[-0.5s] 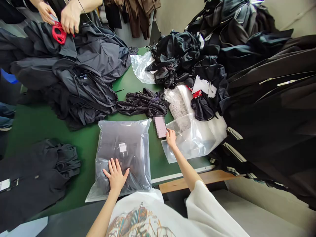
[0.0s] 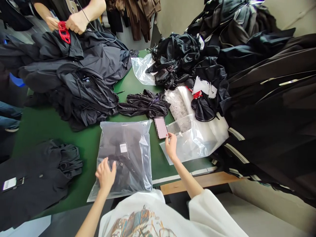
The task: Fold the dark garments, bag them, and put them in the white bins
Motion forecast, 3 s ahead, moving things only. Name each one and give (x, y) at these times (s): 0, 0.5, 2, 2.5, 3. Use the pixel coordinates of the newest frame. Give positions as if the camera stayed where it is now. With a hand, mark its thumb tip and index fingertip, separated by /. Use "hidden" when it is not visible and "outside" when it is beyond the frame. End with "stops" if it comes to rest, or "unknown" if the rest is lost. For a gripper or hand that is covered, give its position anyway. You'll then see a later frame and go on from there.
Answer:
dark garment in clear plastic bag: (123, 158) (124, 162) outside outside outside
left hand: (114, 163)/(107, 158) (106, 161)/(108, 162) unknown
right hand: (166, 138)/(166, 134) (141, 164)/(141, 163) unknown

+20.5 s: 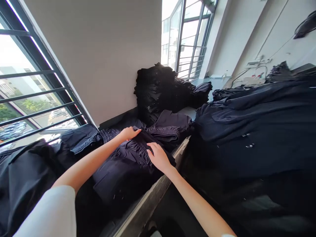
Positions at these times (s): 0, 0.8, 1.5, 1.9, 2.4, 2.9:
folded dark pants with elastic waistband: (126, 168) (132, 152) (132, 152) (133, 144) (129, 148) (130, 152)
right hand: (148, 150)/(146, 145) (139, 144)/(137, 143) (139, 147)/(133, 148) (153, 141)/(151, 138) (147, 148)/(144, 149) (158, 144)/(159, 141)

